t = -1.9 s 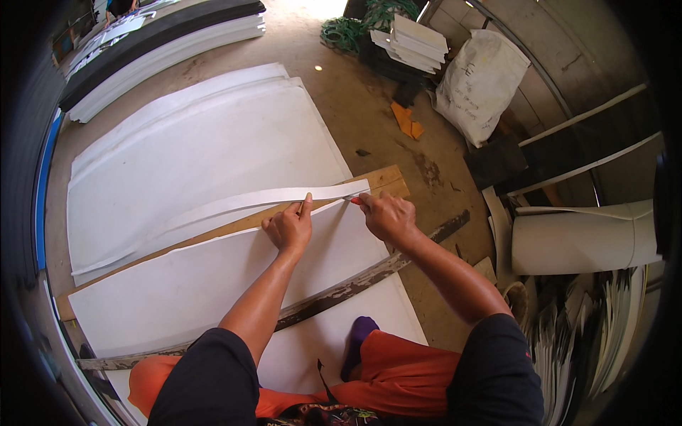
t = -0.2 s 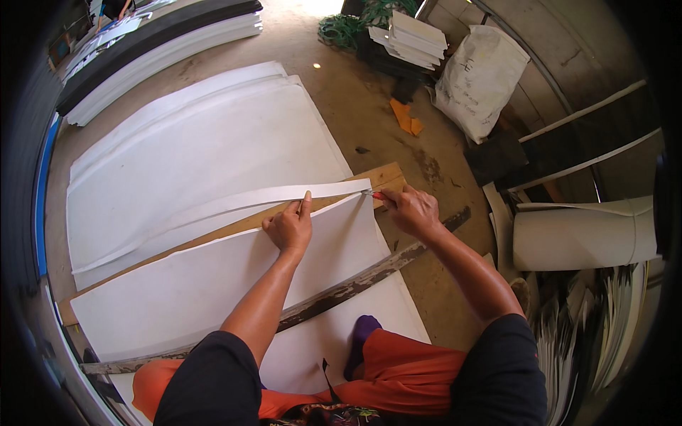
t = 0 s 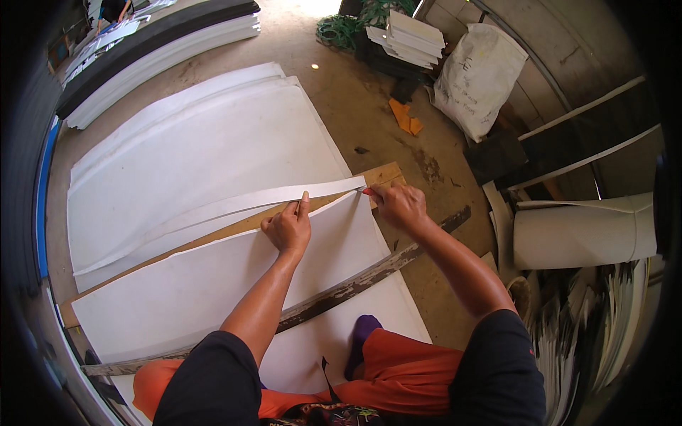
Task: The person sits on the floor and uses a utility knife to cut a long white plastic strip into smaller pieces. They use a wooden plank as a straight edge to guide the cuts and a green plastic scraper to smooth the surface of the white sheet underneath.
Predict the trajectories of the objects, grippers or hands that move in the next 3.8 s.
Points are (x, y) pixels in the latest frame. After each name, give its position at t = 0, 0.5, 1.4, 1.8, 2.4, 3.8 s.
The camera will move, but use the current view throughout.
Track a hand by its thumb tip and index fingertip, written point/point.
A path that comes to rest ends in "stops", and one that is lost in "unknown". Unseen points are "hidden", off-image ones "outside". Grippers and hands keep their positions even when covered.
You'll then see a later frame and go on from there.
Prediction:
red utility knife: (369, 192) (387, 189) (375, 192) (376, 190) (375, 188) (213, 249)
long narrow white strip: (240, 201) (239, 199) (238, 199) (232, 201) (218, 218) (168, 267)
left hand: (306, 196)/(301, 214) (305, 194)/(300, 206) (303, 193)/(299, 207) (305, 194)/(300, 210) (309, 204)/(307, 219) (220, 289)/(204, 267)
right hand: (373, 194)/(374, 192) (394, 194)/(394, 187) (381, 196)/(383, 191) (381, 192)/(386, 193) (360, 200)/(371, 191) (227, 251)/(212, 243)

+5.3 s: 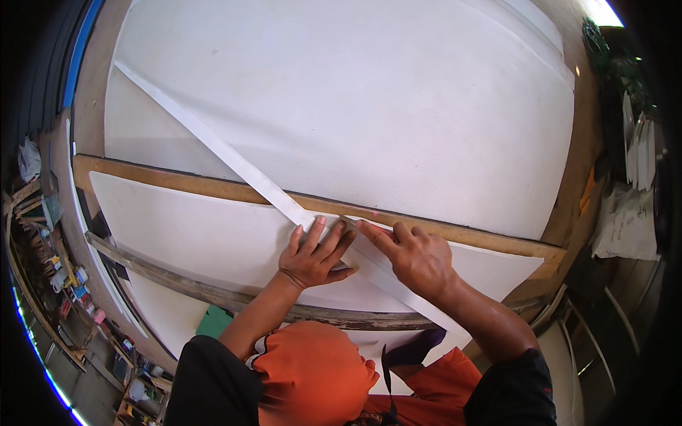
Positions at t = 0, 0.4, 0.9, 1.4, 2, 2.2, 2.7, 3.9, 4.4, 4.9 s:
red utility knife: (356, 224) (358, 226) (357, 224) (359, 224) (382, 225) (405, 230) (384, 179) (341, 324) (346, 329) (371, 328)
long narrow white strip: (298, 215) (298, 215) (298, 215) (298, 215) (298, 215) (298, 215) (298, 215) (249, 286) (258, 300) (261, 304)
wide white foam panel: (298, 261) (298, 261) (298, 261) (298, 261) (298, 261) (298, 261) (298, 261) (303, 295) (309, 303) (311, 301)
left hand: (354, 266)/(348, 231) (353, 264)/(348, 229) (354, 262)/(349, 228) (354, 262)/(350, 228) (355, 263)/(351, 228) (356, 263)/(353, 227) (354, 260)/(350, 224) (328, 311)/(316, 292) (329, 315)/(318, 301) (332, 311)/(319, 300)
right hand: (391, 246)/(365, 223) (385, 245)/(364, 220) (386, 242)/(365, 219) (390, 243)/(366, 219) (418, 248)/(390, 222) (435, 247)/(412, 220) (381, 194)/(398, 190) (364, 345)/(353, 334) (354, 351)/(352, 340) (372, 351)/(377, 335)

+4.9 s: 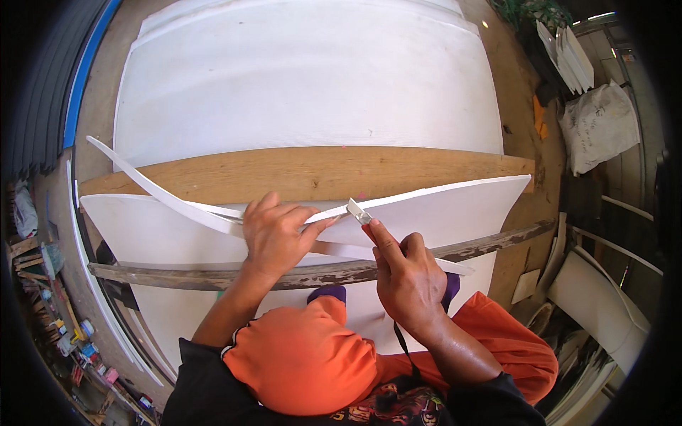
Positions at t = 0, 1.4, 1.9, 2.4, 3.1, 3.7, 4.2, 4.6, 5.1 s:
red utility knife: (365, 222) (362, 228) (368, 235) (362, 229) (358, 230) (355, 229) (355, 236) stops
right hand: (378, 255)/(373, 223) (369, 249)/(372, 216) (372, 255)/(377, 219) (368, 251)/(372, 217) (363, 255)/(367, 221) (360, 252)/(363, 220) (359, 258)/(363, 224) stops

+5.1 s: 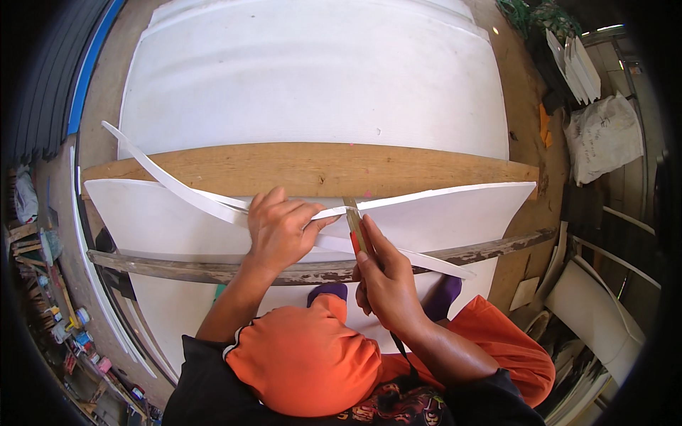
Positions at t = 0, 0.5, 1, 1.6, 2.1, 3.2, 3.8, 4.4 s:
red utility knife: (356, 231) (355, 233) (357, 230) (357, 233) (352, 224) (349, 223) (369, 221) (380, 187)
long narrow white strip: (269, 228) (267, 229) (265, 229) (289, 261) stops
left hand: (329, 218)/(320, 212) (328, 220)/(315, 210) (314, 219)/(299, 212) (315, 217)/(301, 213) (314, 220)/(300, 212) (314, 218)/(301, 213) (313, 216)/(299, 211) (344, 204)/(326, 202)
right hand: (361, 255)/(365, 222) (361, 256)/(365, 222) (360, 248)/(366, 212) (362, 252)/(366, 219) (357, 247)/(360, 215) (355, 244)/(357, 211) (365, 239)/(376, 210) (366, 205)/(376, 206)

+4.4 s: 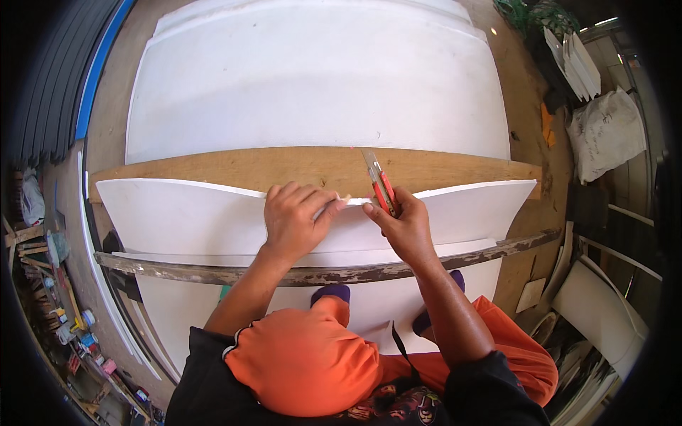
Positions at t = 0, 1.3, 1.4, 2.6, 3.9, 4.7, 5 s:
red utility knife: (380, 187) (520, 177) (519, 177) (516, 240) (515, 235) stops
wide white foam panel: (322, 232) (437, 229) (440, 229) (495, 234) (495, 236) (492, 239) (490, 240)
left hand: (345, 204)/(328, 202) (334, 194)/(310, 198) (340, 196)/(314, 195) (486, 224)/(483, 211) stops
right hand: (367, 205)/(378, 206) (513, 183)/(514, 188) (513, 183)/(513, 187) (519, 254)/(521, 231) (516, 249)/(518, 229) stops

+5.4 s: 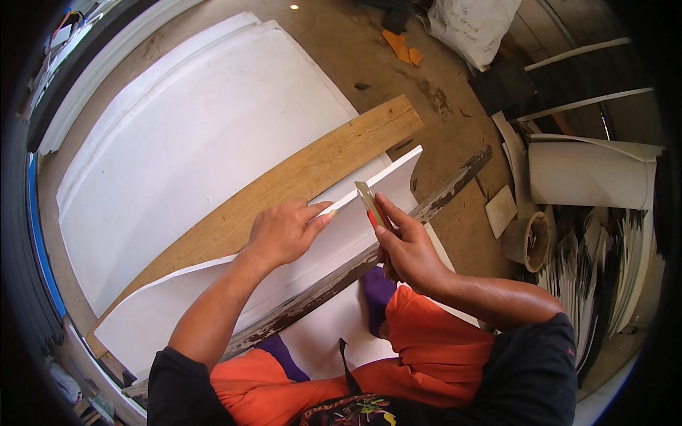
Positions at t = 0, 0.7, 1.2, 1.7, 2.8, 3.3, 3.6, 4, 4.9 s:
red utility knife: (372, 212) (389, 154) (393, 167) (381, 153) (275, 290) (204, 208) (160, 189) (147, 206) (142, 385)
long narrow white strip: (282, 298) (282, 298) (282, 298) (282, 298) (254, 313) (179, 290) (132, 303) (127, 354) (176, 399)
wide white foam panel: (266, 277) (274, 272) (278, 271) (285, 254) (171, 329) stops
left hand: (327, 217)/(327, 205) (327, 218)/(325, 208) (362, 194)/(352, 195) (266, 173)/(261, 193) (242, 326)/(233, 329) (165, 347)/(160, 357) (134, 389)/(136, 402) outside outside
right hand: (377, 229)/(378, 198) (380, 185)/(391, 164) (381, 190)/(396, 188) (373, 177)/(384, 167) (278, 296)/(281, 283) (212, 216)/(215, 201) (163, 199)/(169, 181) (154, 211)/(158, 195) (138, 380)/(137, 378)

